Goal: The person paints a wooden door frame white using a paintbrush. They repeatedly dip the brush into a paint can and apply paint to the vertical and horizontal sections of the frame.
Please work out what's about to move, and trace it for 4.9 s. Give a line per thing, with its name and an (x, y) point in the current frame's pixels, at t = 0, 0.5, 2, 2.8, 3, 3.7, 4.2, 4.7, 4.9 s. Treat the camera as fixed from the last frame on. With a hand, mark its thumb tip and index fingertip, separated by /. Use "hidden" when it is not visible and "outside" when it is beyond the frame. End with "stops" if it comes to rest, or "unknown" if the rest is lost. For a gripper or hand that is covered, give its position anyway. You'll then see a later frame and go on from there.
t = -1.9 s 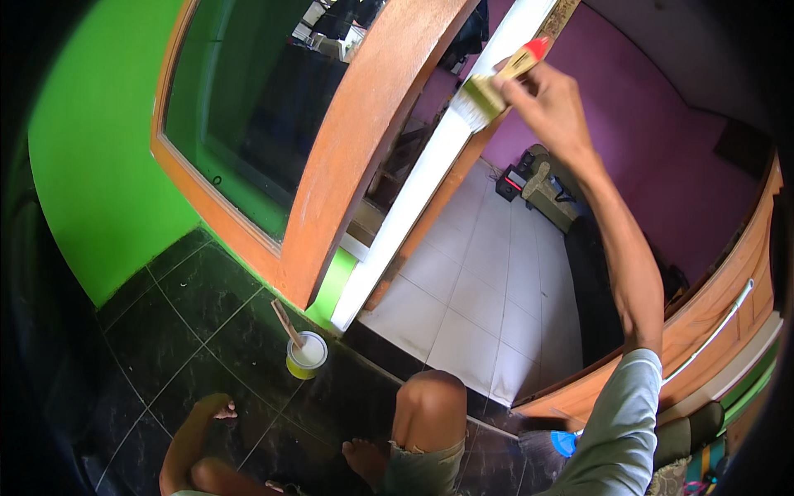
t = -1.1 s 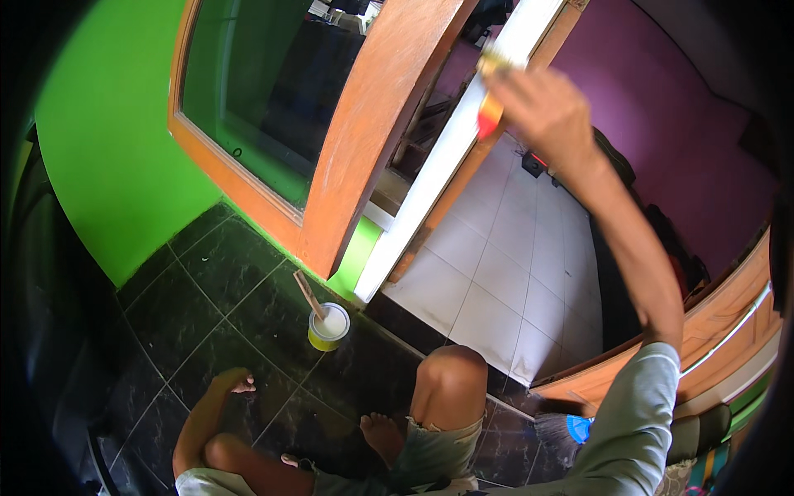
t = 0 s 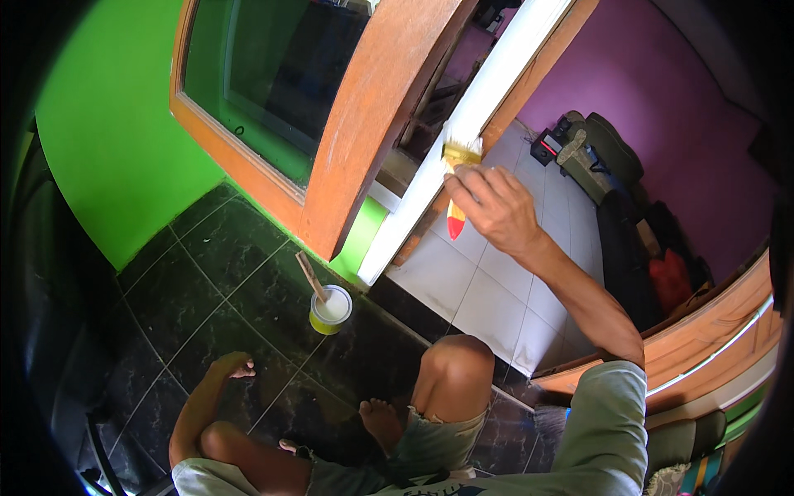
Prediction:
paintbrush with red-tipped wooden handle: (460, 174) (536, 86) (415, 229) (380, 243) (454, 147) (419, 221) (539, 20) (462, 145) (408, 253)
left hand: (254, 376)/(249, 367) (243, 376)/(238, 367) (251, 381)/(248, 372) (224, 370)/(225, 367) (246, 379)/(245, 370) (262, 376)/(261, 367) (228, 363)/(226, 353) (232, 335)/(230, 329) (248, 338)/(244, 336)
right hand: (467, 194)/(453, 178) (536, 86)/(534, 74) (420, 242)/(412, 231) (387, 251)/(380, 246) (458, 159)/(455, 148) (412, 242)/(413, 230) (544, 31)/(551, 18) (461, 163)/(454, 149) (417, 263)/(412, 254)

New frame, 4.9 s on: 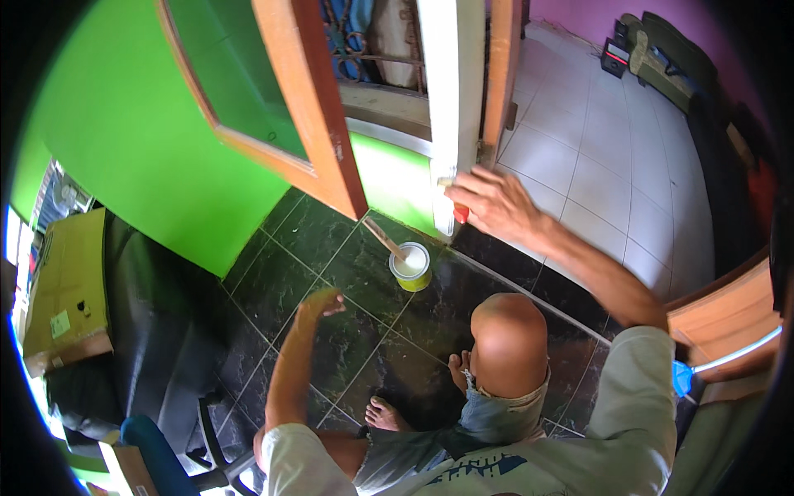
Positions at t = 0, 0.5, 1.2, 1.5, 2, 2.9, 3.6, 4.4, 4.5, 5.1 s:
paintbrush with red-tipped wooden handle: (452, 195) (500, 176) (483, 175) (487, 112) (485, 165) (468, 226) (423, 246) (437, 256) (440, 255) (500, 140)
left hand: (344, 306)/(341, 306) (372, 351)/(371, 330) (381, 352)/(375, 332) (379, 354)/(371, 337) (383, 352)/(375, 333) (389, 349)/(379, 339) (397, 348)/(385, 340) (397, 350)/(386, 342) (397, 349)/(387, 341) (385, 351)/(376, 336)
right hand: (465, 202)/(455, 194) (507, 173)/(507, 169) (489, 175)/(488, 169) (488, 110)/(485, 102) (494, 166)/(493, 161) (473, 224)/(470, 218) (421, 246)/(423, 247) (451, 251)/(447, 255) (453, 252)/(449, 257) (527, 159)/(518, 152)

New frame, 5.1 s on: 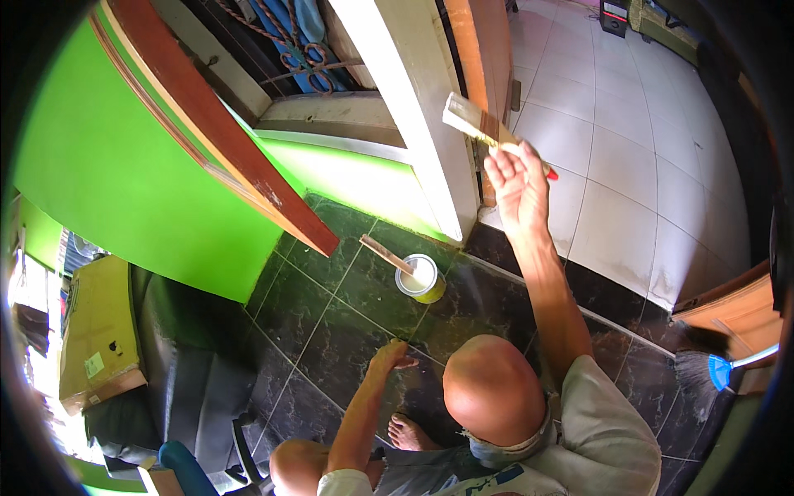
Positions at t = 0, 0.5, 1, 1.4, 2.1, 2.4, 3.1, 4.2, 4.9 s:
paintbrush with red-tipped wooden handle: (494, 133) (502, 154) (487, 117) (488, 123) (491, 149) (507, 149) (492, 176) (491, 148) (500, 184)
right hand: (528, 150)/(518, 143) (516, 150)/(512, 148) (507, 116)/(502, 113) (492, 142)/(492, 119) (487, 165)/(488, 147) (509, 142)/(509, 136) (502, 179)/(501, 172) (490, 148)/(491, 135) (506, 180)/(506, 172)

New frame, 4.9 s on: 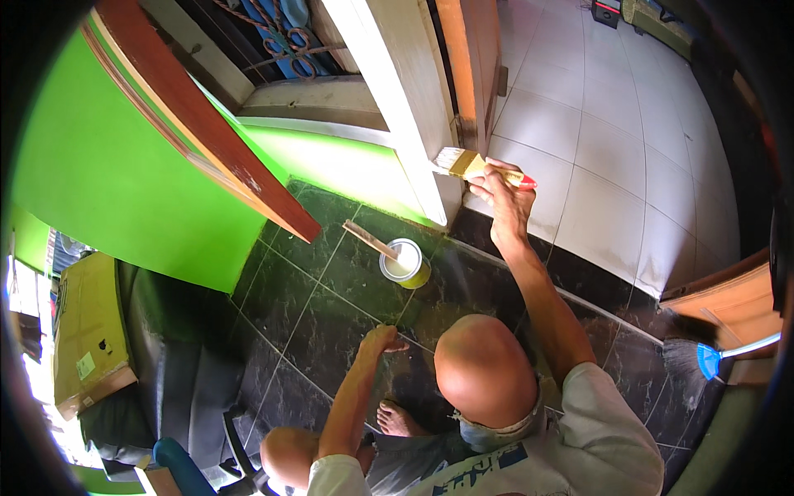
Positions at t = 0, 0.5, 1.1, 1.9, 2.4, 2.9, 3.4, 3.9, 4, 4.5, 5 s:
paintbrush with red-tipped wooden handle: (481, 169) (471, 115) (469, 150) (465, 190) (456, 151) (455, 179) (456, 223) (450, 198) (454, 220) (445, 222) (445, 221)
left hand: (405, 349)/(391, 342) (407, 348)/(393, 341) (410, 350)/(394, 343) (409, 348)/(397, 341) (413, 347)/(401, 340) (413, 347)/(403, 339) (414, 347)/(404, 339) (418, 343)/(406, 337) (419, 342)/(407, 335) stops
right hand: (488, 164)/(487, 157) (489, 122)/(485, 109) (487, 153)/(479, 143) (484, 198)/(469, 192) (470, 171)/(456, 162) (472, 192)/(455, 176) (467, 229)/(452, 220) (466, 211)/(444, 206) (468, 227)/(450, 224) (449, 229)/(437, 221) (449, 227)/(436, 219)

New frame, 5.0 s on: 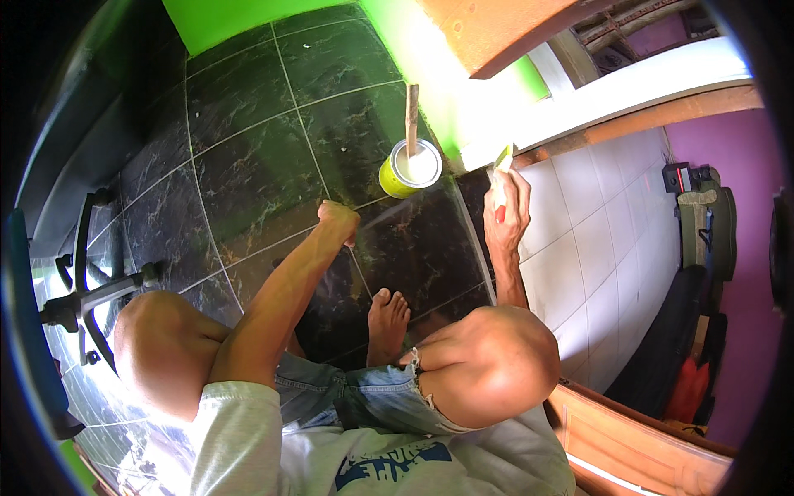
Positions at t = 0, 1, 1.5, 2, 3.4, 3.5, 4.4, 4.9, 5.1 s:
paintbrush with red-tipped wooden handle: (501, 177) (489, 176) (499, 224) (476, 253) (471, 191) (468, 187) (477, 186) (475, 182) (469, 180)
yellow-green can of white paint with stir stick: (411, 169) (411, 169) (411, 169) (408, 168) (386, 177) stops
left hand: (347, 245)/(340, 230) (352, 246)/(345, 225) (369, 202)/(373, 181) (395, 205)/(386, 154) (397, 211)/(371, 159) (400, 211)/(373, 159) (395, 207)/(370, 156) stops
right hand: (496, 184)/(500, 169) (487, 185)/(487, 169) (530, 254)/(512, 231) (489, 282)/(489, 261) (471, 207)/(481, 196) (475, 205)/(484, 193) (472, 200)/(477, 191) (468, 194)/(476, 186) (462, 191)/(472, 183)

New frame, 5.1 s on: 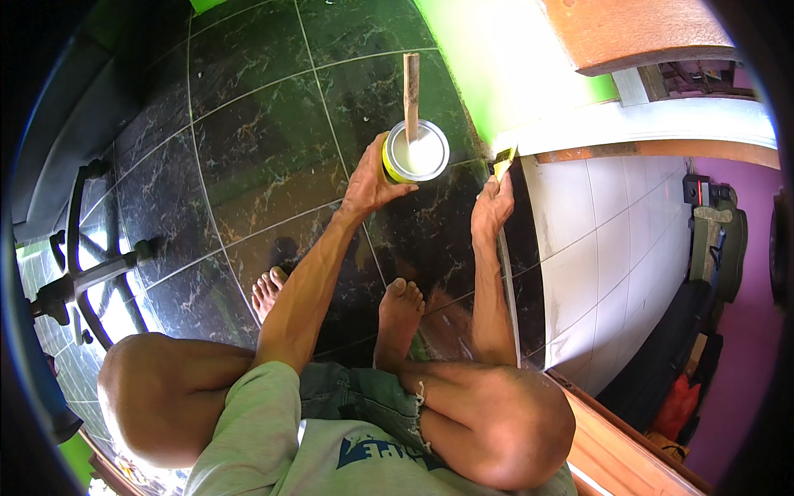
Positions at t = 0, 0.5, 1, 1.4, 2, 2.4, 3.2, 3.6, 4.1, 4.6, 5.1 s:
paintbrush with red-tipped wooden handle: (501, 169) (495, 178) (501, 168) (504, 169) (494, 173) (504, 185) (529, 219) (513, 219) (547, 169) (547, 183) (536, 192)
yellow-green can of white paint with stir stick: (416, 153) (414, 154) (412, 154) (417, 152) (406, 153) (407, 152) (398, 150) (397, 149) (404, 153) (408, 154) (410, 156)
right hand: (492, 179)/(503, 171) (486, 192)/(494, 182) (494, 180)/(502, 170) (494, 179)/(503, 169) (496, 191)/(504, 179) (505, 204)/(513, 192) (544, 243)/(532, 222) (497, 227)/(506, 217) (539, 185)/(541, 167) (535, 192)/(541, 179) (528, 202)/(533, 187)

